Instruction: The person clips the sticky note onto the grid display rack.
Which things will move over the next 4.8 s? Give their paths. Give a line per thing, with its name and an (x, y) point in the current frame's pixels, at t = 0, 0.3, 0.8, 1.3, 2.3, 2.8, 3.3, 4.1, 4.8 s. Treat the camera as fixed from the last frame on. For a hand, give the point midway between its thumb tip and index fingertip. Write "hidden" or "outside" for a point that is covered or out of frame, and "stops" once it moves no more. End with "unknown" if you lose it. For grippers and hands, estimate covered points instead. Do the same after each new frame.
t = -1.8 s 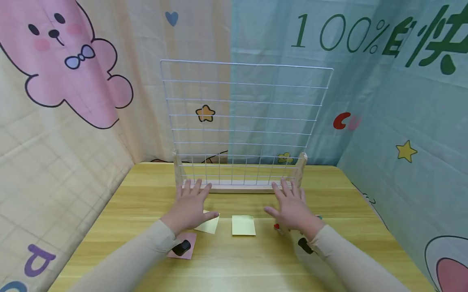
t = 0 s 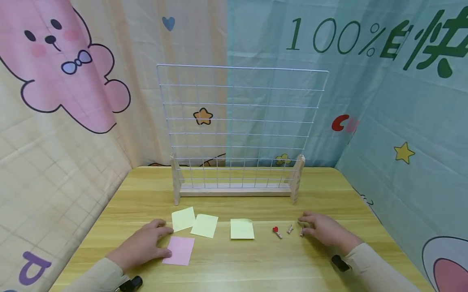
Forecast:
pink sticky note: (179, 251) (179, 251) (179, 251) (179, 251) (180, 252) (181, 251) (181, 254) (187, 218) (194, 194)
mini clothespin with teal heart: hidden hidden hidden (320, 221) (316, 221) (313, 216) (304, 210) (290, 203) (265, 192)
left hand: (171, 246) (170, 246) (170, 248) (171, 248) (169, 250) (172, 248) (173, 246) (177, 213) (184, 187)
right hand: (299, 228) (299, 231) (308, 226) (314, 222) (316, 223) (311, 220) (302, 214) (287, 204) (265, 190)

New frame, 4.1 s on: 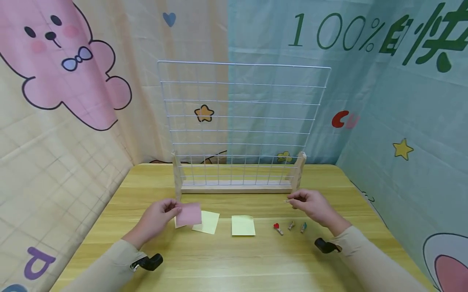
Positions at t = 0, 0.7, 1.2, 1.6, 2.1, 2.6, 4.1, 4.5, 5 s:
pink sticky note: (189, 214) (196, 191) (200, 185) (201, 184) (199, 176) (199, 164) (197, 154) stops
mini clothespin with teal heart: (291, 200) (266, 188) (257, 180) (253, 183) (239, 175) (223, 159) (203, 143) stops
left hand: (179, 209) (186, 184) (189, 181) (190, 180) (189, 170) (189, 159) (186, 146) stops
right hand: (288, 201) (266, 187) (257, 181) (254, 183) (239, 176) (222, 160) (201, 142) stops

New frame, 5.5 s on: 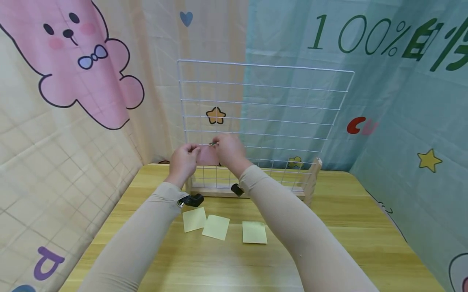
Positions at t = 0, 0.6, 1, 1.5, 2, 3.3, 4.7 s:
left hand: (197, 148) (197, 148) (197, 148) (198, 147) (197, 148) (196, 149) (188, 165)
right hand: (211, 144) (210, 144) (211, 144) (210, 142) (206, 142) (209, 145) (244, 168)

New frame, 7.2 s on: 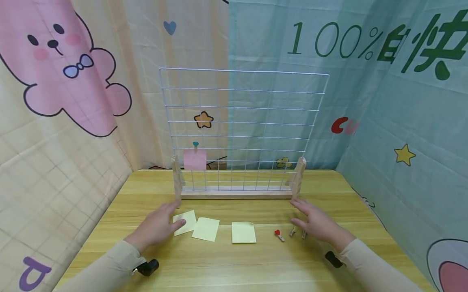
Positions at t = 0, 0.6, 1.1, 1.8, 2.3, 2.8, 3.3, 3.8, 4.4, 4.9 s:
mini clothespin with teal heart: (304, 235) (304, 235) (304, 235) (304, 235) (305, 234) (305, 234) (307, 235) (308, 236) (306, 232) (302, 220)
left hand: (180, 212) (178, 217) (175, 220) (177, 223) (178, 224) (179, 224) (179, 223) (179, 223) (177, 220) (175, 212)
right hand: (290, 211) (295, 222) (297, 229) (299, 236) (303, 235) (304, 236) (305, 239) (306, 239) (307, 236) (300, 222)

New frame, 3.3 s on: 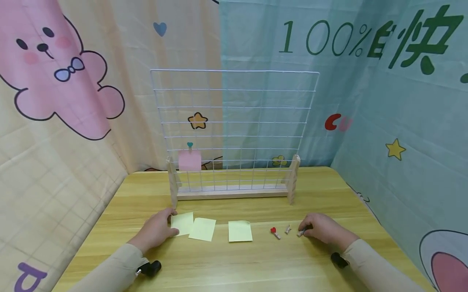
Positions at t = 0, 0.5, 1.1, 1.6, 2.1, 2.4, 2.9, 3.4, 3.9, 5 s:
yellow sticky note: (182, 224) (181, 223) (183, 226) (180, 219) (183, 206) (190, 203) (200, 197) (206, 193) (211, 186) (220, 163)
mini clothespin with teal heart: (302, 232) (303, 232) (302, 229) (297, 217) (288, 209) (284, 205) (274, 200) (264, 193) (258, 185) (241, 159)
left hand: (175, 224) (175, 224) (174, 221) (172, 213) (174, 200) (179, 197) (188, 190) (193, 186) (200, 177) (207, 157)
right hand: (301, 236) (302, 236) (303, 232) (295, 220) (288, 213) (284, 207) (274, 202) (265, 194) (258, 185) (242, 160)

